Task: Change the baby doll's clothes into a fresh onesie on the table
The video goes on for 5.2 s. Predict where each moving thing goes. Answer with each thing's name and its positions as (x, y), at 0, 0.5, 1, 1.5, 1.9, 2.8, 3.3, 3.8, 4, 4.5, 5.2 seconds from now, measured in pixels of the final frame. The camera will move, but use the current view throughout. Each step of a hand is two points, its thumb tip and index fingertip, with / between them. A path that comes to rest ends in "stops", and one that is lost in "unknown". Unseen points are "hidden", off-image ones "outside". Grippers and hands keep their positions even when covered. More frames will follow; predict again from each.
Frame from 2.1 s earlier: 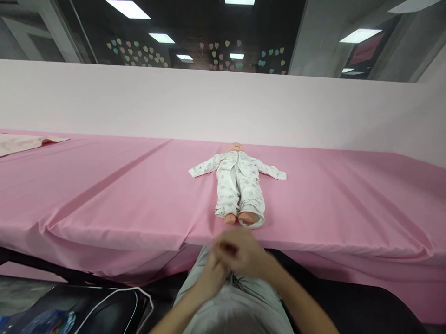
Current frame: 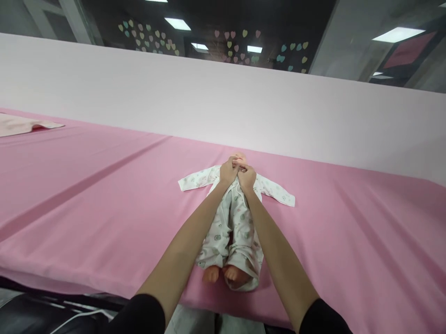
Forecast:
left hand: (238, 164)/(238, 159) (239, 165)/(239, 159) (235, 167)/(239, 160) (237, 167)/(239, 163) (236, 167)/(240, 163) (236, 166)/(236, 160) (236, 167)/(238, 166) (240, 169)/(239, 168) (240, 171)/(239, 174) (238, 176)/(240, 174) (238, 177)/(240, 175)

